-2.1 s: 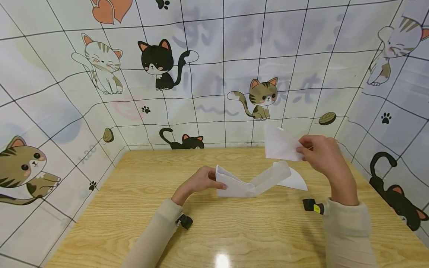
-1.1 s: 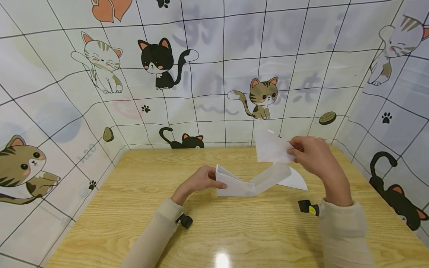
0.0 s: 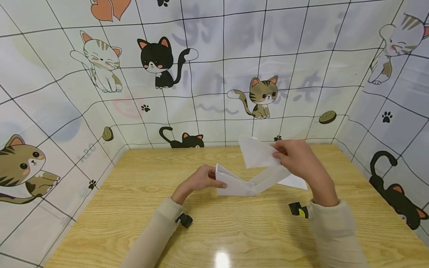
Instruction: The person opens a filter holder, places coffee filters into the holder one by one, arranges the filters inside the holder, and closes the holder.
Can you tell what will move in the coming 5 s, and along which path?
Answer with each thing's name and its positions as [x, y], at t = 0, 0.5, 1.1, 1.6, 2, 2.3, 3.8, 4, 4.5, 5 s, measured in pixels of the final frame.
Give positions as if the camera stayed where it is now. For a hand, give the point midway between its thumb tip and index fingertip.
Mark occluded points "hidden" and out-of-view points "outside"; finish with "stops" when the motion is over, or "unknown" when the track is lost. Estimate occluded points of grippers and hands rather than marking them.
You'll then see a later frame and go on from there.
white paper coffee filter: [257, 153] [249, 156] [244, 158] [239, 160] [236, 162] [233, 163] [232, 167] stops
right hand: [276, 154] [269, 157] [263, 159] [258, 161] [255, 163] [252, 165] [250, 172] [250, 172] [249, 173] [247, 170]

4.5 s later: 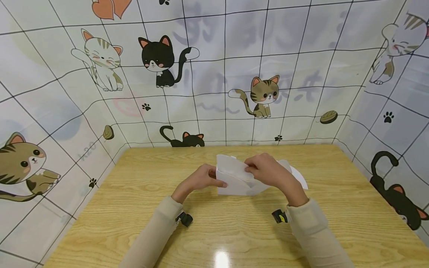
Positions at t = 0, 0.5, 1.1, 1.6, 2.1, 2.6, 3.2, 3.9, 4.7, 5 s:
white paper coffee filter: [233, 167] [233, 167] [232, 168] [231, 169] [232, 171] [232, 175] [232, 177] [232, 180] stops
right hand: [250, 172] [248, 169] [247, 169] [247, 170] [247, 173] [246, 176] [246, 179] stops

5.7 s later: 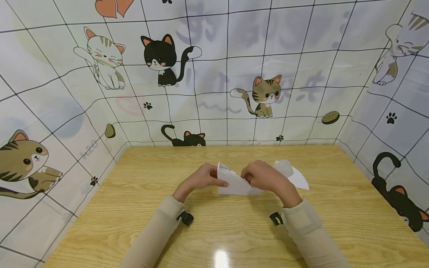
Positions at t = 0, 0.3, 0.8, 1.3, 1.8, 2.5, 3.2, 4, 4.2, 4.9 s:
right hand: [249, 180] [249, 177] [253, 171] [257, 165] [268, 155] [285, 153] [296, 164] [302, 173] [303, 175] [305, 175]

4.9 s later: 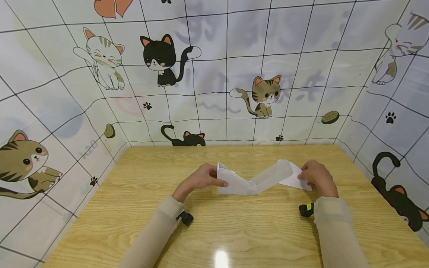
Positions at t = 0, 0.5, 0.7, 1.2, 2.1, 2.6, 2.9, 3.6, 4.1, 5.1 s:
white paper coffee filter: [294, 176] [295, 174] [294, 174] [294, 171] [293, 165] [292, 161] [292, 158] [290, 153] [289, 149] [285, 146]
right hand: [305, 175] [306, 173] [307, 173] [307, 169] [306, 163] [305, 159] [305, 157] [305, 152] [305, 149] [301, 145]

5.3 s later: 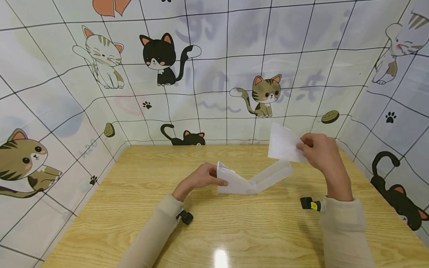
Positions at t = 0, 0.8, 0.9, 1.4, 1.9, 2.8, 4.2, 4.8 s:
white paper coffee filter: [285, 144] [282, 143] [281, 143] [276, 144] [270, 145] [261, 150] [245, 157] [240, 159]
right hand: [301, 144] [297, 143] [296, 143] [291, 144] [287, 145] [276, 148] [261, 155] [255, 157]

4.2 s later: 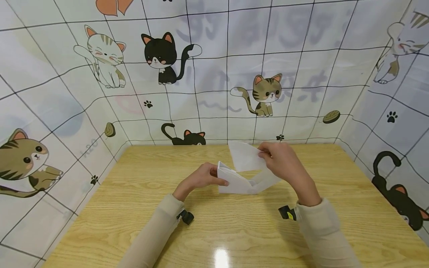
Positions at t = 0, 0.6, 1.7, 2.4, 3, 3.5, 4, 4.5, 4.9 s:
white paper coffee filter: [246, 156] [240, 158] [235, 162] [234, 164] [234, 167] [234, 167] stops
right hand: [261, 155] [256, 156] [249, 161] [247, 163] [246, 166] [248, 166] [249, 167] [248, 169] [248, 171]

